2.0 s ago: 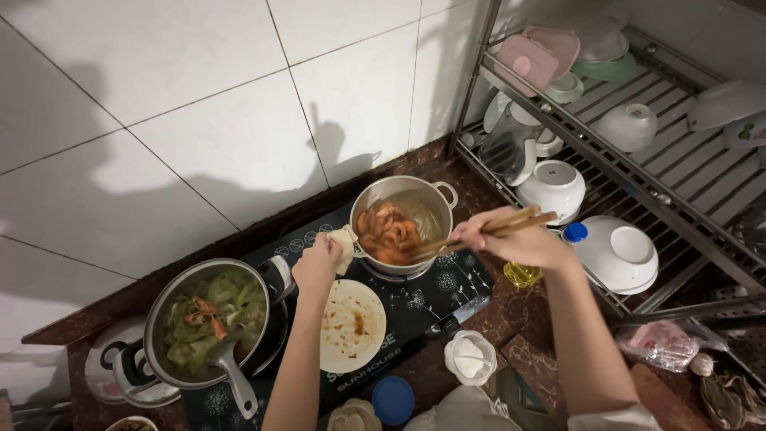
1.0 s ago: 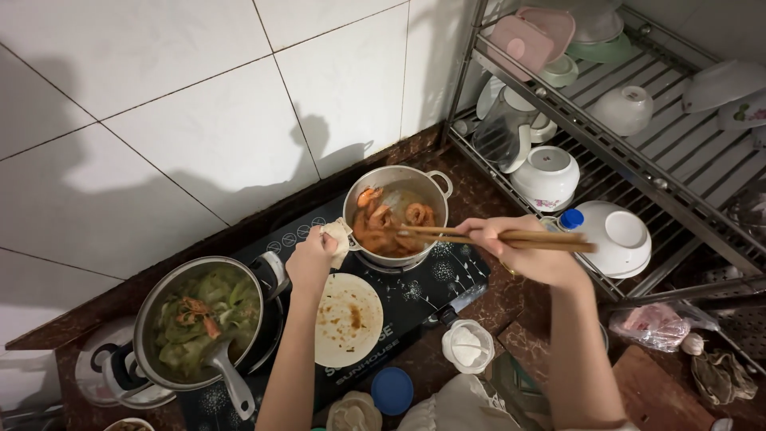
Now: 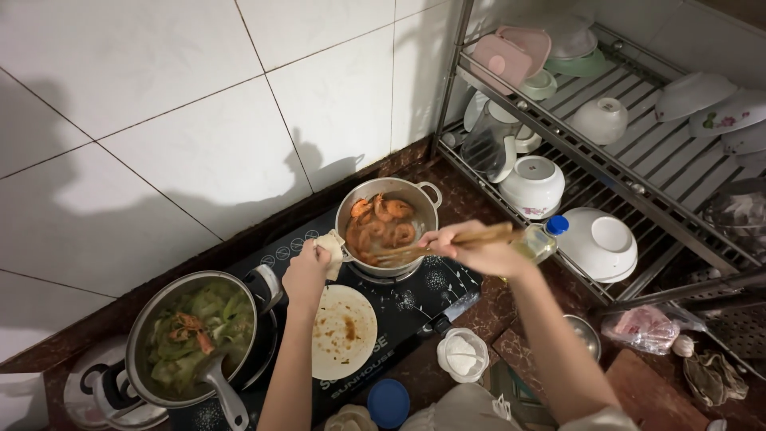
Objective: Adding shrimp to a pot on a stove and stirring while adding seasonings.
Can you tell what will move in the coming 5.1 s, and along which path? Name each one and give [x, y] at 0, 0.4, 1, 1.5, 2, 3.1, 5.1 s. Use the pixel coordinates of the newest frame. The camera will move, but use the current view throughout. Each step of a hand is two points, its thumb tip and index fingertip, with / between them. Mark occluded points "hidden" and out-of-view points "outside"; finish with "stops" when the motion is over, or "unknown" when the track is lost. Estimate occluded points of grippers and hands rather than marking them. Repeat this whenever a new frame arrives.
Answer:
long wooden chopsticks: [445, 244] [469, 220] [462, 250] [451, 211] [486, 219] [465, 237] hidden
crumpled beige cloth: [330, 253] [330, 252] [330, 253] [329, 255] [331, 255] [329, 256] [553, 320]
left hand: [322, 249]/[316, 246] [321, 250]/[316, 245] [322, 249]/[315, 248] [319, 251]/[315, 252] [320, 253]/[315, 250] [321, 252]/[315, 251] [580, 349]/[547, 335]
right hand: [439, 250]/[456, 257] [458, 229]/[468, 236] [450, 260]/[457, 262] [444, 219]/[454, 225] [460, 234]/[467, 241] [459, 245]/[474, 252] unknown

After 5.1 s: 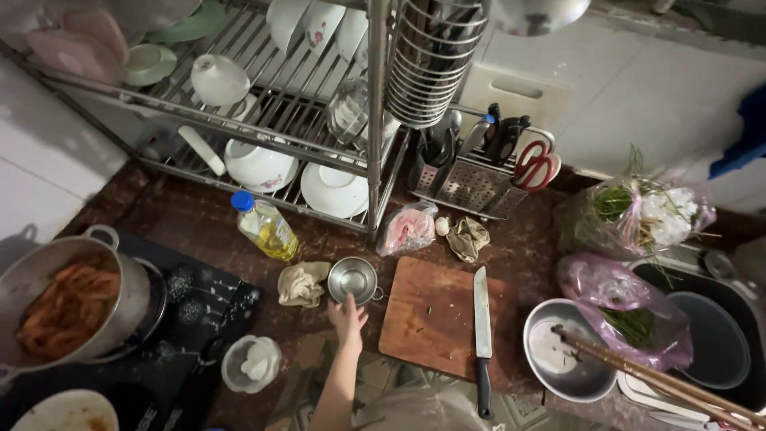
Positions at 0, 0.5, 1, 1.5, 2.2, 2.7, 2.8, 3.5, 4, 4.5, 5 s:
long wooden chopsticks: hidden hidden [418, 282] [315, 315] [317, 314] [431, 286] [460, 283] [442, 256] [141, 403] [67, 424] [91, 338]
small steel bowl: [352, 281] [338, 295] outside outside outside [334, 314] [354, 301] [355, 278] stops
cream bowl with seasoning residue: [66, 415] [66, 415] [66, 415] [66, 415] [66, 415] [66, 415] [66, 415] [66, 415] outside outside outside
left hand: [348, 295]/[329, 296] [331, 318]/[314, 309] outside outside outside [308, 330]/[304, 314] [333, 314]/[331, 301] [340, 326]/[323, 321] outside outside outside

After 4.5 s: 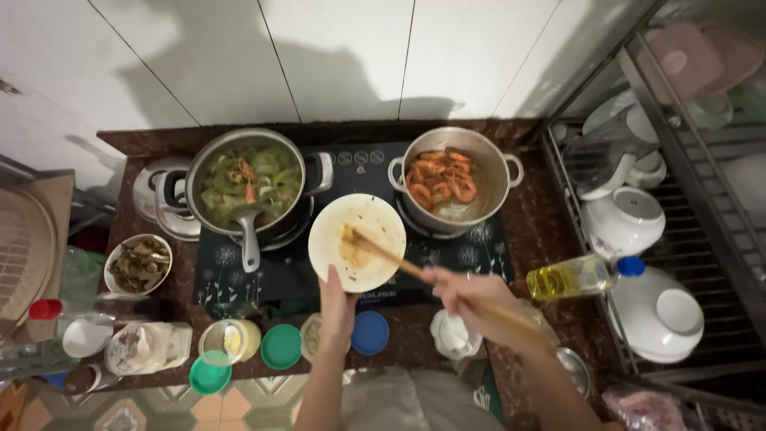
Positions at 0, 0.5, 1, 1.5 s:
long wooden chopsticks: [445, 285] [583, 313] [629, 269] [590, 213]
cream bowl with seasoning residue: [357, 242] [392, 228] [424, 164] [429, 161]
left hand: [330, 269]/[332, 257] [339, 233]/[346, 217] [369, 161]/[380, 155] [372, 152]/[388, 154]
right hand: [448, 301]/[456, 311] [557, 318]/[577, 336] [585, 268]/[600, 286] [566, 219]/[580, 233]

